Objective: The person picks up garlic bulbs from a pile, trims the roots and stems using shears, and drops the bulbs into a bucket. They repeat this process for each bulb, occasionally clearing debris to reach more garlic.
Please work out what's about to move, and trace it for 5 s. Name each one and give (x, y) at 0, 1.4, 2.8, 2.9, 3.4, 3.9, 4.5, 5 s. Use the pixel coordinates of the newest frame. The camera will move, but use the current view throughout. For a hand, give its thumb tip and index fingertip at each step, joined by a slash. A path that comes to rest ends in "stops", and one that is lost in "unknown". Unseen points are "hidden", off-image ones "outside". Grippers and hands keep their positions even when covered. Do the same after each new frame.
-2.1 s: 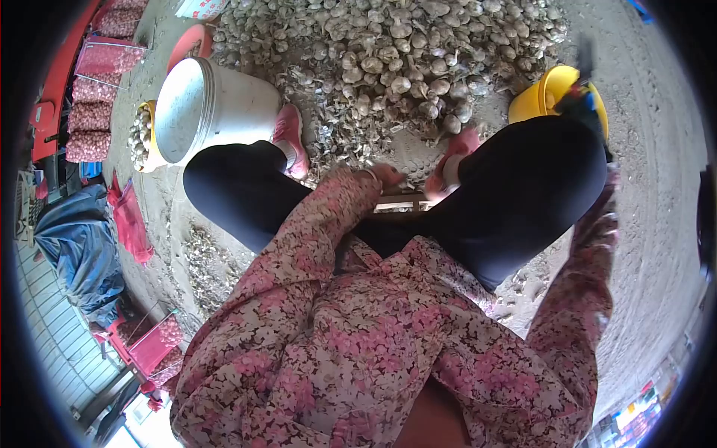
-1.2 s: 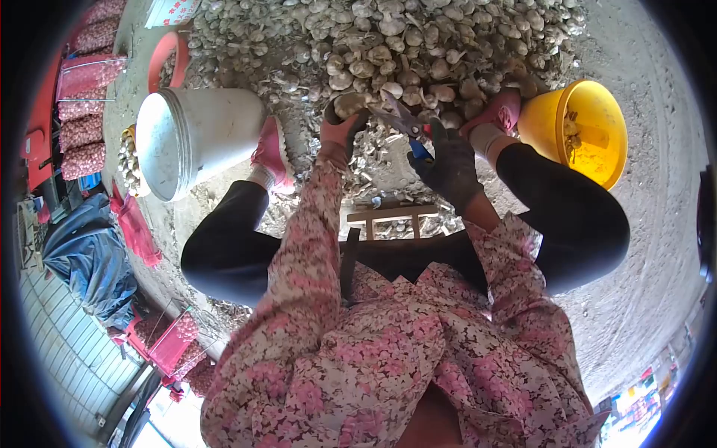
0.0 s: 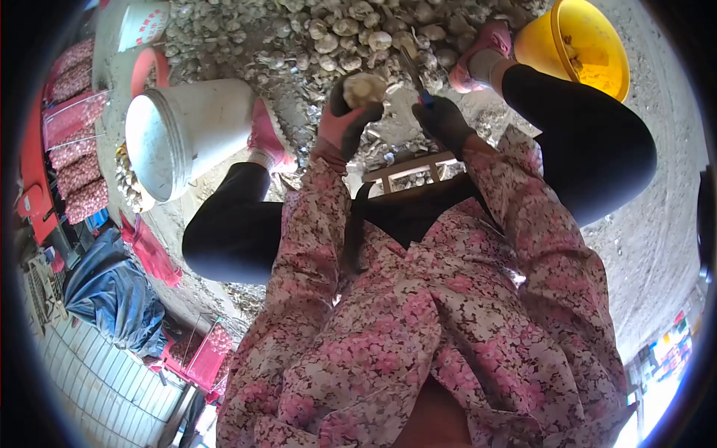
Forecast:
shears with red and blue handles: (419, 85) (419, 87) (389, 99) (377, 104) (388, 115) (419, 91) (431, 73) (412, 80)
garlic bulb: (363, 91) (162, 155) hidden hidden hidden hidden hidden hidden
garlic bulb: hidden hidden (325, 89) (339, 90) (352, 106) (193, 136) hidden hidden
left hand: (375, 105)/(363, 76) (221, 120)/(209, 108) (332, 100)/(323, 83) (344, 102)/(330, 77) (370, 118)/(349, 95) (215, 133)/(222, 109) (391, 56)/(365, 42) (370, 79)/(361, 65)
right hand: (412, 112)/(418, 115) (414, 89)/(402, 110) (391, 126)/(401, 97) (395, 129)/(402, 90) (404, 131)/(409, 110) (405, 104)/(410, 114) (415, 81)/(415, 92) (410, 105)/(424, 88)

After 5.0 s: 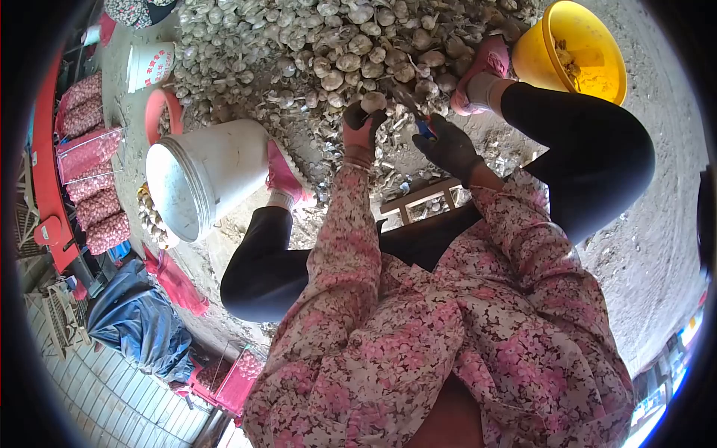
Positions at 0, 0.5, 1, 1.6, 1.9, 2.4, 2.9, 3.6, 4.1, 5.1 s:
shears with red and blue handles: (416, 114) (399, 137) (416, 134) (454, 150) (674, 232) (588, 140) (701, 224) (392, 110) (378, 112) (387, 149)
garlic bulb: (373, 103) (360, 126) (381, 131) (340, 161) (366, 178) (398, 188) (472, 222) (168, 211) hidden hidden
garlic bulb: hidden hidden hidden hidden (620, 209) (639, 199) (666, 182) (155, 211) hidden hidden
left hand: (376, 115)/(366, 101) (381, 136)/(356, 116) (390, 141)/(375, 119) (343, 167)/(346, 159) (338, 172)/(359, 163) (409, 179)/(405, 149) (476, 204)/(497, 171) (149, 220)/(153, 219) (290, 100)/(281, 94) (366, 161)/(341, 133)
right hand: (417, 140)/(428, 120) (416, 164)/(423, 125) (428, 146)/(433, 142) (438, 173)/(432, 175) (662, 220)/(659, 204) (582, 149)/(584, 151) (665, 212)/(666, 194) (383, 134)/(386, 140) (376, 134)/(385, 120) (394, 160)/(402, 154)

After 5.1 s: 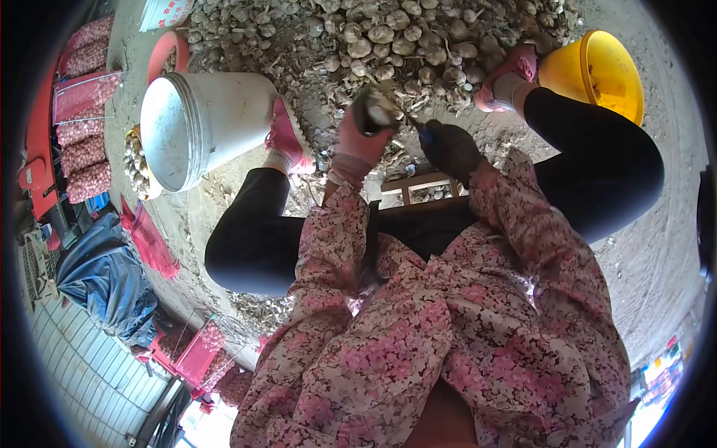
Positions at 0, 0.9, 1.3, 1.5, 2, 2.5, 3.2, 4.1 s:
shears with red and blue handles: (413, 122) (436, 118) (426, 106) (429, 94) (425, 85) (405, 124) (412, 120) (444, 90)
garlic bulb: (380, 111) (351, 109) hidden hidden hidden hidden hidden hidden
garlic bulb: hidden hidden hidden hidden (360, 34) (363, 102) (377, 97) hidden
garlic bulb: hidden hidden hidden hidden (364, 66) (369, 133) (390, 131) hidden
left hand: (394, 127)/(374, 93) (356, 109)/(357, 100) (352, 56)/(343, 44) (360, 38)/(342, 23) (360, 52)/(362, 44) (328, 97)/(363, 86) (363, 91)/(372, 81) (243, 88)/(241, 70)
right hand: (420, 134)/(427, 130) (426, 141)/(430, 145) (413, 119)/(415, 133) (418, 105)/(417, 119) (414, 102)/(425, 98) (411, 145)/(421, 109) (415, 140)/(422, 126) (428, 98)/(426, 108)

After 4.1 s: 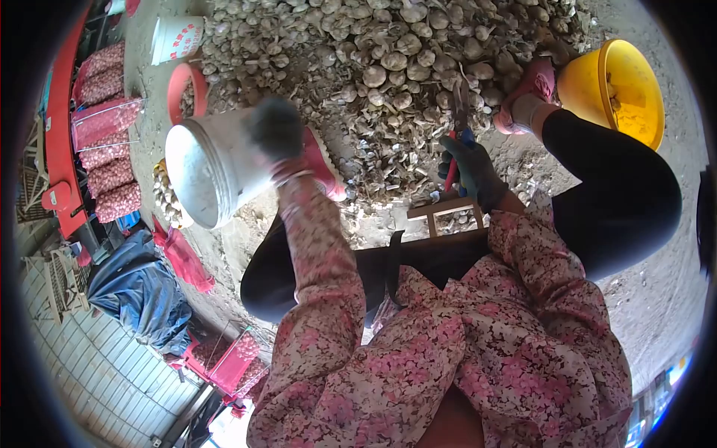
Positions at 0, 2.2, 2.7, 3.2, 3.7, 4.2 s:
shears with red and blue handles: (460, 129) (450, 124) (457, 112) (437, 140) (435, 156) (421, 157)
garlic bulb: hidden hidden (383, 56) (389, 115) (365, 146) (382, 140)
left hand: (262, 135)/(258, 119) (339, 97)/(335, 100) (396, 64)/(388, 58) (399, 133)/(387, 110) (384, 159)/(345, 128) (407, 155)/(377, 122)
right hand: (445, 139)/(444, 148) (437, 128)/(434, 141) (441, 128)/(448, 128) (427, 164)/(436, 157) (430, 179)/(439, 158) (431, 179)/(442, 148)

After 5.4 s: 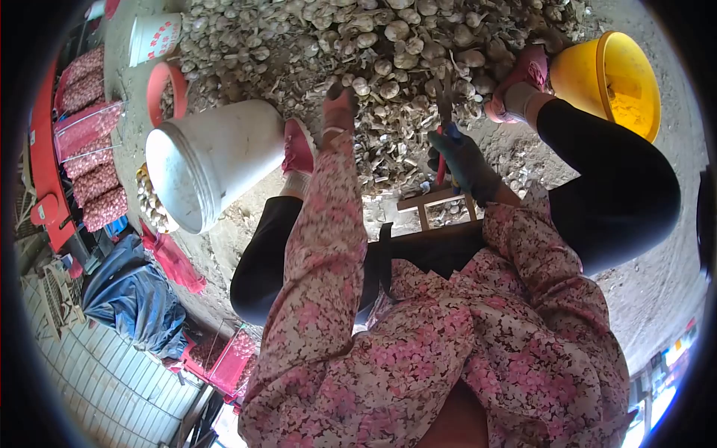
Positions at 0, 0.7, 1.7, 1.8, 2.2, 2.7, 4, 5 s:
shears with red and blue handles: (447, 121) (421, 122) (433, 163) (429, 166) (459, 140) (450, 119) (431, 148) (443, 128)
garlic bulb: hidden (373, 103) (362, 146) (381, 148) (372, 139) hidden hidden hidden
left hand: (348, 86)/(339, 79) (385, 114)/(367, 94) (361, 153)/(367, 142) (378, 157)/(385, 142) (354, 144)/(375, 129) (387, 66)/(372, 68) (356, 131)/(367, 121) (291, 97)/(286, 97)
right hand: (432, 133)/(432, 142) (431, 145)/(443, 118) (425, 188)/(434, 166) (420, 190)/(427, 168) (445, 147)/(433, 158) (434, 125)/(432, 134) (424, 171)/(430, 156) (431, 131)/(429, 143)

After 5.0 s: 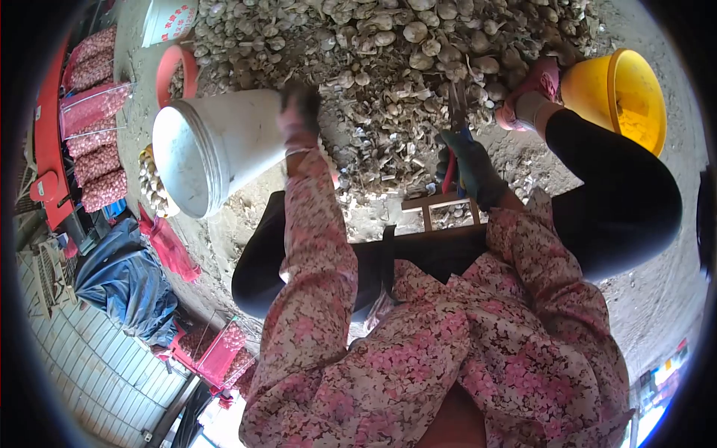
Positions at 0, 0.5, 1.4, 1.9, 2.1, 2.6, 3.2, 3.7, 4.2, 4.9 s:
shears with red and blue handles: (457, 129) (433, 121) (438, 162) (440, 156) (454, 156) (441, 169) (461, 133) (449, 120) (439, 149) (457, 145)
garlic bulb: hidden (353, 79) (400, 139) (409, 139) (431, 146) (407, 153) hidden hidden hidden hidden
garlic bulb: hidden hidden hidden hidden hidden hidden hidden (381, 94) (393, 127) (361, 139)
left hand: (307, 87)/(301, 87) (363, 86)/(344, 72) (411, 154)/(403, 130) (419, 152)/(409, 132) (430, 158)/(421, 134) (399, 160)/(409, 146) (366, 90)/(373, 89) (381, 79)/(379, 74) (404, 136)/(390, 113) (370, 149)/(361, 129)
right hand: (446, 131)/(442, 143) (427, 140)/(439, 128) (450, 183)/(462, 144) (452, 174)/(457, 150) (457, 166)/(464, 159) (430, 192)/(435, 171) (448, 137)/(442, 150) (437, 135)/(443, 135) (443, 169)/(455, 134) (444, 157)/(447, 166)

